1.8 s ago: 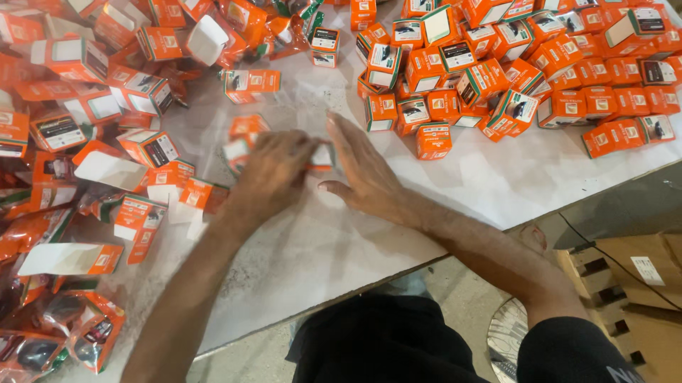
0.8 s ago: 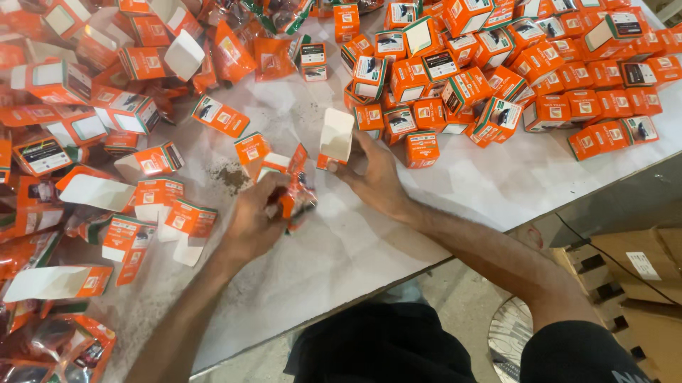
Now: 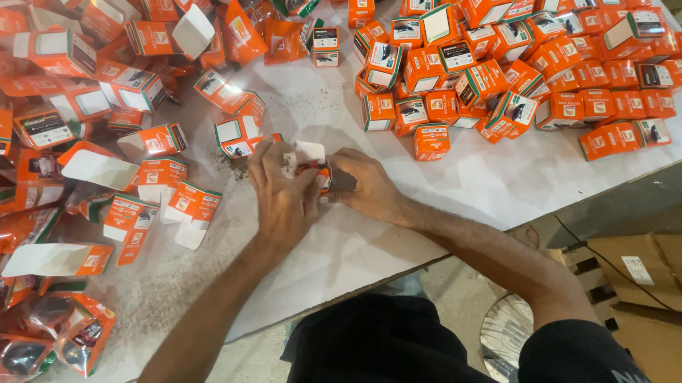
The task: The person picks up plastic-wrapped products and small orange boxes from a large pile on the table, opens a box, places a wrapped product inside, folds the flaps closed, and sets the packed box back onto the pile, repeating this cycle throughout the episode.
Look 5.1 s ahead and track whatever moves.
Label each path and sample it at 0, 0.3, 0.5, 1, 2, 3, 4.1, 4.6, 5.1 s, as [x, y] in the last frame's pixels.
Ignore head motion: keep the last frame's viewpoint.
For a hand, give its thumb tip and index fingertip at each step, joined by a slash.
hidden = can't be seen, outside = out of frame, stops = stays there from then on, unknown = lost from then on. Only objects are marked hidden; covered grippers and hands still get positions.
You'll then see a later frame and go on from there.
small orange box: [312, 170] [311, 172] [310, 169] [313, 174] [409, 48] [432, 35] stops
small orange box: [241, 136] [241, 136] [241, 136] [241, 136] [241, 136] [314, 168] [302, 178] [307, 181] [313, 182]
small orange box: [222, 90] [222, 90] [222, 90] [222, 90] [222, 90] [209, 75] stops
orange plastic-wrapped product: [283, 40] [283, 40] [283, 40] [283, 40] [283, 40] [277, 87] [302, 179] hidden hidden
left hand: [320, 181]/[314, 172] [312, 168]/[307, 167] [310, 166]/[310, 160] [305, 171]/[308, 150] [242, 152]/[215, 116] [287, 103]/[279, 76] [305, 170]/[297, 165] [305, 179]/[308, 165] [314, 204]/[312, 190]
right hand: [325, 201]/[318, 160] [326, 197]/[328, 148] [330, 193]/[316, 162] [329, 194]/[325, 171] [341, 158]/[367, 120] [325, 194]/[318, 152] [321, 204]/[313, 168] [326, 200]/[314, 176] [326, 200]/[324, 172]

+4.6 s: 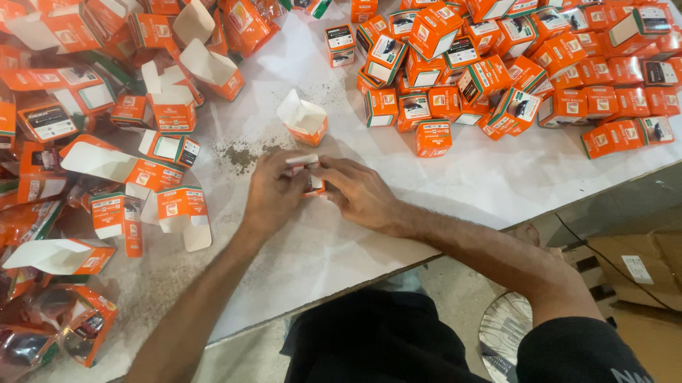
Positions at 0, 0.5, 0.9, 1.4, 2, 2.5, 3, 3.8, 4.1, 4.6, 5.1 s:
small orange box: [386, 59] [386, 59] [386, 59] [386, 59] [386, 59] [386, 59] [386, 59] [386, 59] [386, 59] [386, 59] [395, 46]
small orange box: [308, 177] [315, 177] [369, 102] [422, 108] [422, 108] [422, 108] [422, 108] [422, 108] [422, 108] [422, 108] [434, 112]
small orange box: [305, 119] [305, 119] [305, 119] [333, 139] [321, 165] [318, 167] [314, 167] [319, 175] [319, 173] [337, 141] [498, 57]
orange plastic-wrapped product: [247, 24] [247, 24] [247, 24] [247, 24] [267, 130] [323, 170] [315, 164] hidden hidden hidden hidden
left hand: [306, 174]/[310, 160] [315, 199]/[314, 185] [293, 175]/[274, 148] [269, 48]/[256, 36] [277, 143]/[274, 125] [321, 188]/[316, 169] [314, 166]/[318, 147] [317, 190]/[321, 168] [318, 186]/[315, 176] [308, 191]/[302, 170] [416, 125]/[367, 40]
right hand: [327, 196]/[315, 171] [327, 195]/[325, 167] [364, 128]/[366, 103] [333, 164]/[339, 119] [328, 194]/[329, 157] [320, 197]/[323, 163] [325, 196]/[332, 148] [330, 192]/[335, 165] [329, 193]/[339, 165] [348, 155]/[342, 131] [419, 150]/[450, 95]

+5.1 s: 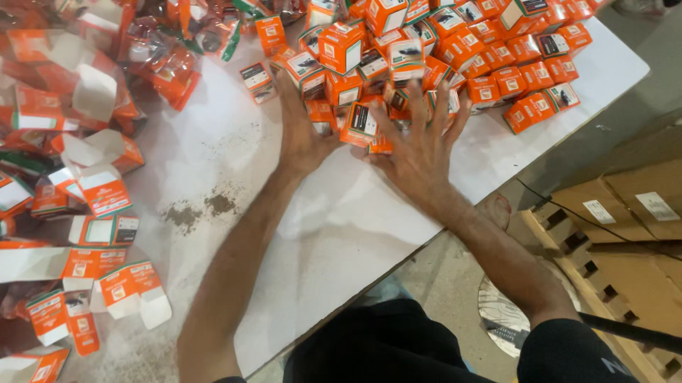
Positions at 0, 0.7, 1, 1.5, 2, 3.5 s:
small orange box: [306, 72] [310, 43] stops
small orange box: [104, 189] [104, 189] [102, 178] [276, 166] [268, 179] [261, 202]
orange plastic-wrapped product: [176, 77] [176, 77] [176, 77] [172, 66] [182, 90] [267, 203]
left hand: [354, 137]/[283, 69] [297, 188]/[285, 157] [136, 180]/[53, 167] [211, 78]/[205, 71] [212, 112]/[199, 79] [271, 202]/[259, 193]
right hand: [361, 161]/[372, 105] [359, 177]/[362, 150] [302, 221]/[286, 198] [282, 185]/[280, 146] [280, 202]/[273, 168] [289, 225]/[273, 181]

